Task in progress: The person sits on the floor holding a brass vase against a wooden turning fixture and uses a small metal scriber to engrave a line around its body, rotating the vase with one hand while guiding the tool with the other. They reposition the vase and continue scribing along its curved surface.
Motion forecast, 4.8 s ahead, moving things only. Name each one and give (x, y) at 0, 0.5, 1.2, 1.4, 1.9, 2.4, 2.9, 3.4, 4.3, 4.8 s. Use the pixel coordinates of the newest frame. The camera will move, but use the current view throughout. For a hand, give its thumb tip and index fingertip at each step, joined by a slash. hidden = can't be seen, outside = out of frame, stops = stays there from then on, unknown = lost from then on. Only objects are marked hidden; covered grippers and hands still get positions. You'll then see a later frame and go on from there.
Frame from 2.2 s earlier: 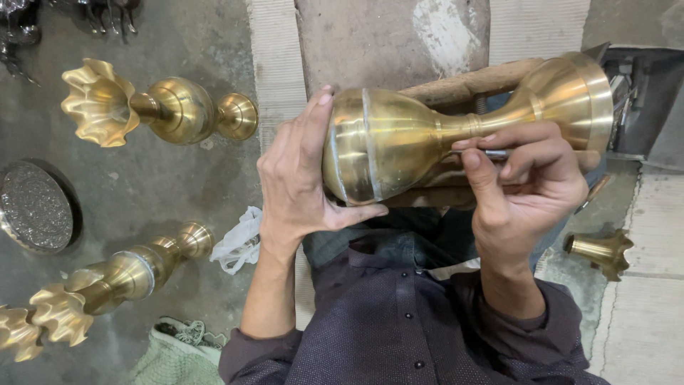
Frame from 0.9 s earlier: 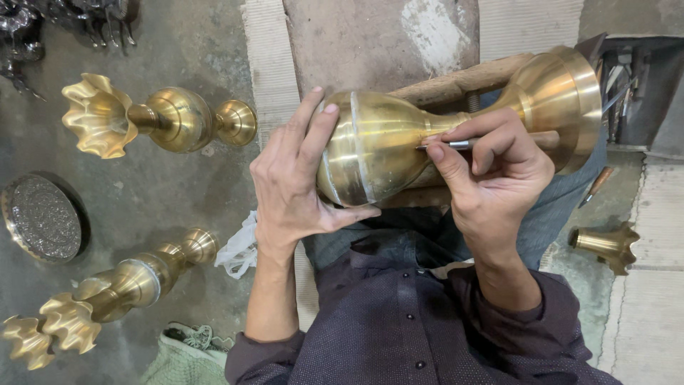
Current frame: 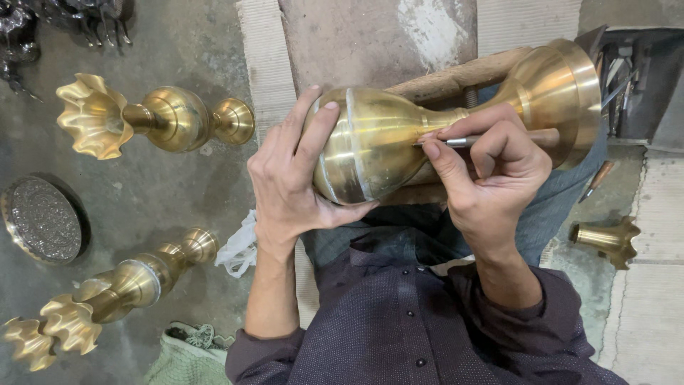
left hand: (378, 189)/(332, 104) (377, 193)/(331, 94) (379, 190)/(329, 104) (379, 190)/(331, 97) (384, 198)/(325, 106) (377, 191)/(326, 93) (381, 192)/(322, 104) (372, 191)/(326, 88) (374, 191)/(326, 90) (381, 193)/(323, 102)

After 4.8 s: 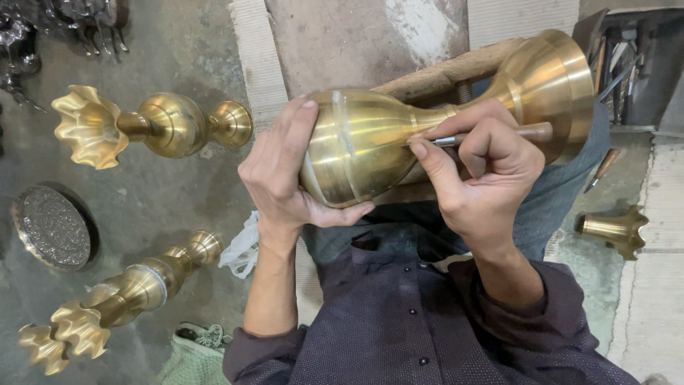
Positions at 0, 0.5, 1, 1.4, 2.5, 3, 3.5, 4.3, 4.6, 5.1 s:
left hand: (377, 192)/(314, 103) (376, 205)/(308, 101) (373, 191)/(318, 99) (372, 196)/(311, 94) (378, 193)/(311, 103) (370, 188)/(313, 96) (377, 188)/(315, 101) (380, 202)/(309, 106) (374, 193)/(316, 99) (368, 196)/(307, 92)

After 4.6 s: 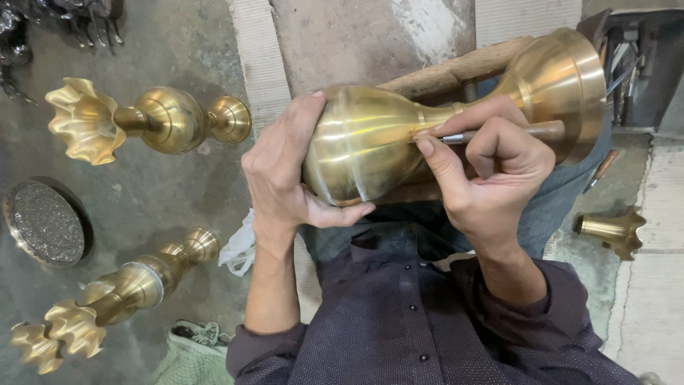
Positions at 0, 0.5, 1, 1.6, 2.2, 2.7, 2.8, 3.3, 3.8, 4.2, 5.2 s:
metal scriber with wooden handle: (486, 135) (483, 133) (483, 136) (480, 132) (484, 138) (484, 132) (484, 133) (482, 136) (551, 204) (564, 204) (570, 193)
left hand: (376, 192)/(319, 96) (371, 195)/(311, 88) (374, 193)/(318, 99) (372, 198)/(306, 96) (370, 188)/(314, 94) (379, 201)/(307, 97) (379, 197)/(308, 100) (367, 180)/(308, 92) (365, 175)/(306, 84) (361, 165)/(305, 76) (371, 158)/(314, 68)
right hand: (425, 139)/(475, 182) (423, 136)/(472, 176) (420, 137)/(469, 182) (420, 136)/(468, 176) (421, 139)/(473, 184) (420, 134)/(471, 173) (424, 138)/(475, 178) (424, 138)/(473, 182) (496, 199)/(533, 237) (514, 201)/(549, 234) (524, 190)/(554, 218)

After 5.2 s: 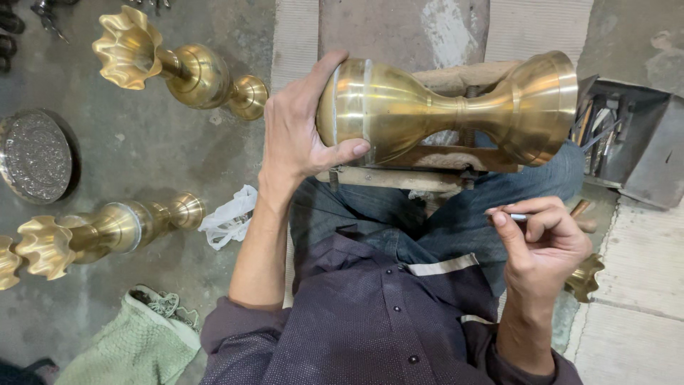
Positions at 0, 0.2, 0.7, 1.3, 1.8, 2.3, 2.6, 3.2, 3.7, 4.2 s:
metal scriber with wooden handle: (541, 220) (539, 216) (510, 121) (516, 118) (509, 105) (511, 90) (503, 93) (506, 115) (512, 121) (526, 115)
left hand: (374, 143)/(341, 56) (375, 145)/(342, 59) (385, 151)/(345, 55) (387, 159)/(347, 62) (355, 131)/(349, 53) (359, 87)/(347, 47) (340, 94)/(335, 58) (339, 117)/(328, 63) (359, 121)/(340, 67) (358, 123)/(334, 64)
right hand: (501, 211)/(524, 241) (497, 206)/(520, 236) (464, 115)/(490, 137) (466, 105)/(490, 105) (466, 93)/(487, 96) (465, 75)/(485, 80) (453, 81)/(474, 89) (453, 105)/(481, 104) (467, 103)/(500, 103) (473, 112)/(505, 115)

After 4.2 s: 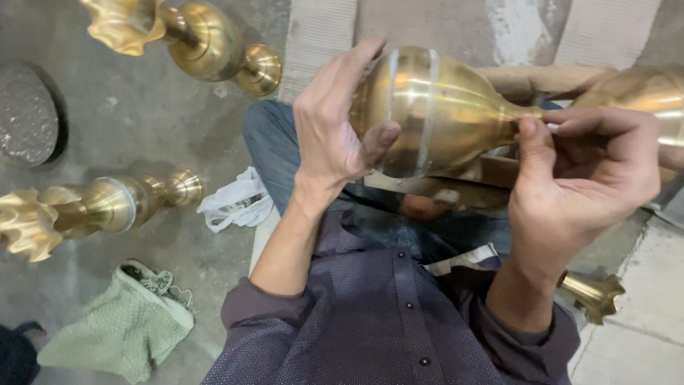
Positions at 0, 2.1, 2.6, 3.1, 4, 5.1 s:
brass vase with silver bands and no fluted top: (511, 122) (497, 124) stops
metal scriber with wooden handle: (593, 134) (605, 134) (662, 167) (587, 143) (581, 143) (579, 149)
brass vase with fluted top: (195, 37) hidden (159, 54) (164, 65) (172, 60) (172, 60)
right hand: (527, 121)/(567, 130) (543, 122)/(590, 123) (580, 137)/(643, 152) (523, 122)/(562, 127) (515, 116)/(550, 150) (510, 121)/(544, 164)

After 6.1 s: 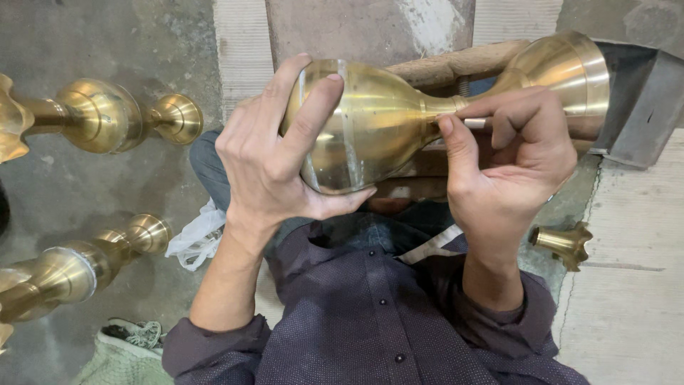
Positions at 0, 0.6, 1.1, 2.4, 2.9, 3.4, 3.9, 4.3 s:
left hand: (367, 176)/(332, 81) (369, 177)/(328, 68) (377, 173)/(325, 85) (376, 179)/(321, 76) (376, 187)/(311, 73) (372, 177)/(309, 59) (371, 176)/(313, 63) (375, 179)/(312, 69)
right hand: (442, 108)/(484, 138) (438, 109)/(477, 138) (441, 109)/(481, 150) (439, 112)/(480, 153) (440, 111)/(484, 147) (441, 114)/(483, 152) (440, 115)/(485, 164) (438, 115)/(483, 165)

